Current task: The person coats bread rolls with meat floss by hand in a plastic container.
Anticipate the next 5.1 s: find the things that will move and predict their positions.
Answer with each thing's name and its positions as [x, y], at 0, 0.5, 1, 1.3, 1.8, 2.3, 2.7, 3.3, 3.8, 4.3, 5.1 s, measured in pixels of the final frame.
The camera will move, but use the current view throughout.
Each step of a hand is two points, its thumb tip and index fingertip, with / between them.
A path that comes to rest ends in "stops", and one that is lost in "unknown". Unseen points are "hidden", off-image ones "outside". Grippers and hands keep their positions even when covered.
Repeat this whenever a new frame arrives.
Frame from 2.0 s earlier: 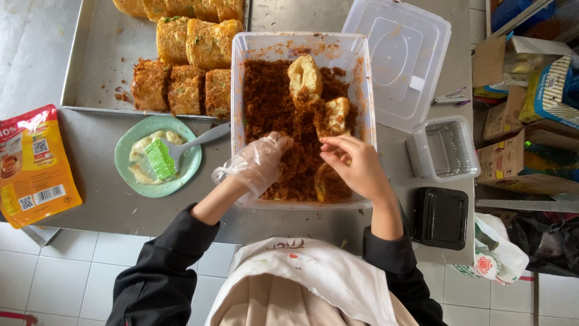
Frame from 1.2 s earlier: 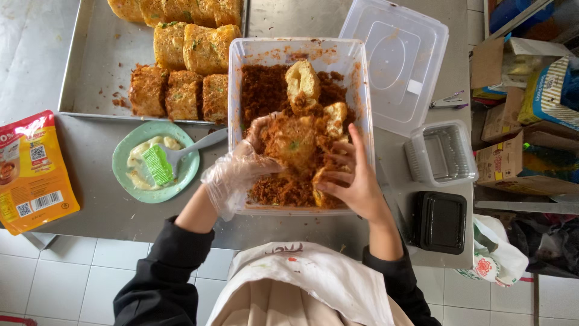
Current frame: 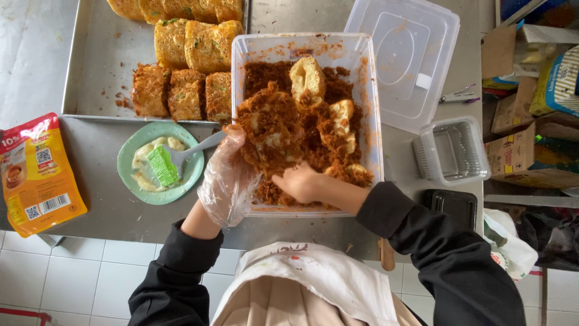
floss-coated bread roll: [270, 131] [271, 128] [286, 141] [282, 134] [284, 141] [286, 129] [263, 131] [260, 131] [284, 145] [284, 134] [286, 139]
left hand: [241, 129]/[262, 109] [255, 126]/[266, 110] [276, 134]/[284, 128] [273, 132]/[281, 130] [277, 139]/[280, 131] [264, 132]/[275, 131] [241, 127]/[254, 109] [245, 131]/[251, 115] [275, 143]/[281, 137] [258, 133]/[265, 123] [260, 137]/[266, 126]
right hand: [301, 186]/[287, 184] [303, 155]/[316, 152] [291, 145]/[292, 121] [289, 152]/[290, 132] [295, 128]/[298, 116] [281, 168]/[280, 157] [302, 184]/[281, 162] [314, 145]/[307, 138] [284, 119]/[298, 107] [288, 159]/[294, 138] [291, 154]/[299, 130]

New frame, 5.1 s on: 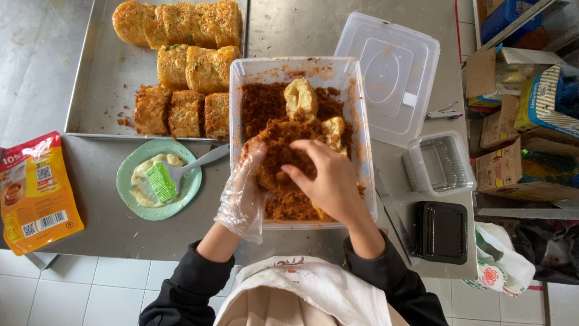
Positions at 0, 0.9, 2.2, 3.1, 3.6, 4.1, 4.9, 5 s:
floss-coated bread roll: [280, 154] [282, 154] [284, 151] [239, 126] [109, 108] [118, 114] stops
left hand: [256, 153]/[262, 143] [261, 153]/[268, 148] [262, 150]/[266, 148] [216, 117]/[233, 94] [125, 92]/[118, 90] [211, 68]/[173, 21] [302, 123]/[307, 74] [300, 126]/[304, 77]
right hand: [285, 168]/[293, 145] [287, 167]/[284, 157] [284, 176]/[285, 157] [280, 193]/[277, 155] [372, 190]/[368, 164] [314, 197]/[305, 159] [286, 196]/[265, 188] [293, 194]/[270, 184]

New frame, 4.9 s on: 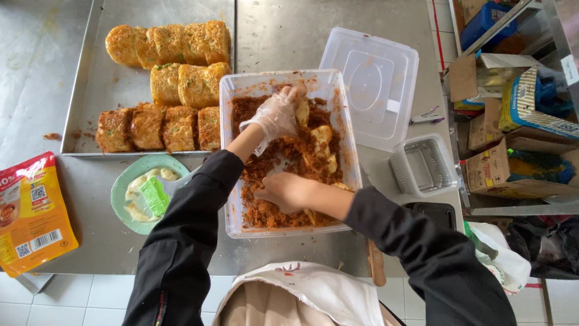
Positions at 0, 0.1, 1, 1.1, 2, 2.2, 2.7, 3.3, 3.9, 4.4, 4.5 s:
floss-coated bread roll: [298, 110] [295, 111] [275, 158] [274, 160] [276, 155] [273, 151] [274, 155] [273, 156] [274, 152] stops
left hand: [296, 132]/[299, 87] [294, 135]/[296, 89] [282, 164]/[278, 137] [276, 161]/[279, 145] [278, 185]/[273, 175] [270, 170]/[272, 161] [270, 150]/[269, 137] [261, 154]/[263, 139] [282, 179]/[283, 146] [277, 172]/[274, 148] [276, 170]/[275, 145]
right hand: [283, 203]/[262, 196] [290, 201]/[267, 191] [292, 144]/[286, 117] [295, 148]/[291, 125] [328, 179]/[327, 155] [327, 179]/[326, 155] [332, 178]/[331, 155] [329, 179]/[327, 156] [330, 179]/[328, 157] stops

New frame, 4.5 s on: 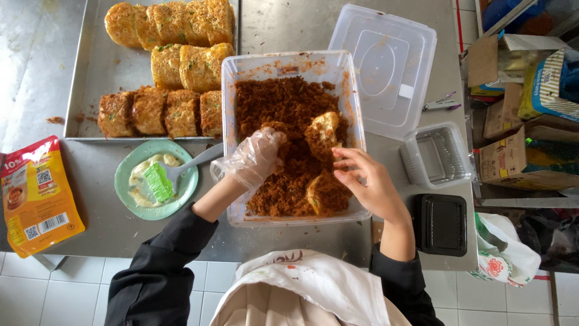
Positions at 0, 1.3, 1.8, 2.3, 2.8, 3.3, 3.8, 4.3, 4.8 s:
floss-coated bread roll: [275, 140] [279, 145] [284, 128] [268, 123] [261, 155] [278, 128] [282, 133] [280, 132] [274, 134]
left hand: [277, 160]/[276, 133] [283, 183]/[291, 129] [280, 159]/[262, 92] [267, 120]/[277, 111] [237, 136]/[262, 131] [253, 112]/[258, 113] [261, 114]/[276, 122] [259, 114]/[284, 124] [255, 114]/[263, 112]
right hand: [335, 173]/[334, 149] [335, 172]/[332, 149] [304, 179]/[353, 124] [289, 149]/[309, 94] [283, 126]/[265, 115] [273, 119]/[281, 99] [280, 118]/[282, 110] [281, 153]/[280, 135] [282, 123]/[281, 115]

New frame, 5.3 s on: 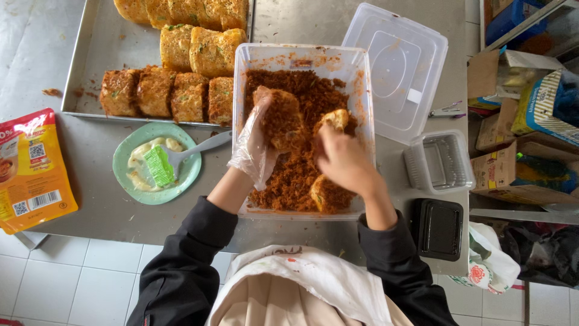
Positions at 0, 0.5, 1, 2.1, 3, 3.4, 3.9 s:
floss-coated bread roll: [281, 120] [274, 121] [286, 116] [298, 129] [301, 125] [298, 129] [302, 131]
left hand: [266, 103]/[275, 97] [246, 102]/[254, 96] [260, 105]/[265, 98] [281, 112]/[289, 105] [278, 111]/[294, 121] [276, 111]/[275, 106] [282, 109]/[299, 109]
right hand: [321, 157]/[319, 148] [289, 201]/[271, 199] [278, 153]/[282, 138] [295, 110]/[298, 98] [289, 154]/[291, 148] [312, 125]/[309, 121] [289, 159]/[300, 118]

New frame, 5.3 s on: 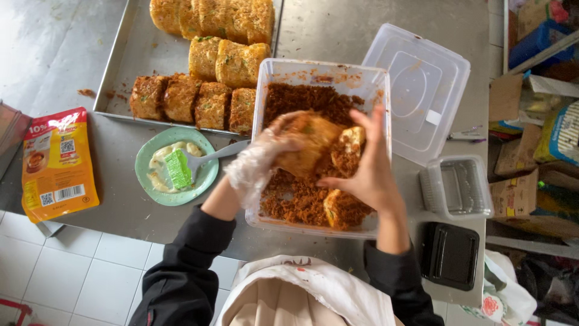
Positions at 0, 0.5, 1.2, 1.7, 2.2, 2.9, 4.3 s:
floss-coated bread roll: [306, 143] [87, 44] [116, 69] [141, 89] stops
floss-coated bread roll: [348, 149] [348, 149] [348, 149] [348, 149] [364, 143] [338, 150] [316, 152]
left hand: [307, 141]/[308, 110] [84, 40]/[74, 16] [177, 57]/[150, 30] [301, 147]/[324, 110] [360, 156]/[358, 125] [333, 171]/[334, 140] [306, 168]/[317, 140]
right hand: [317, 184]/[385, 111] [420, 223]/[481, 170] [389, 205]/[405, 173] [387, 214]/[401, 182] [395, 210]/[408, 182] [373, 177]/[381, 142] [317, 192]/[315, 185]

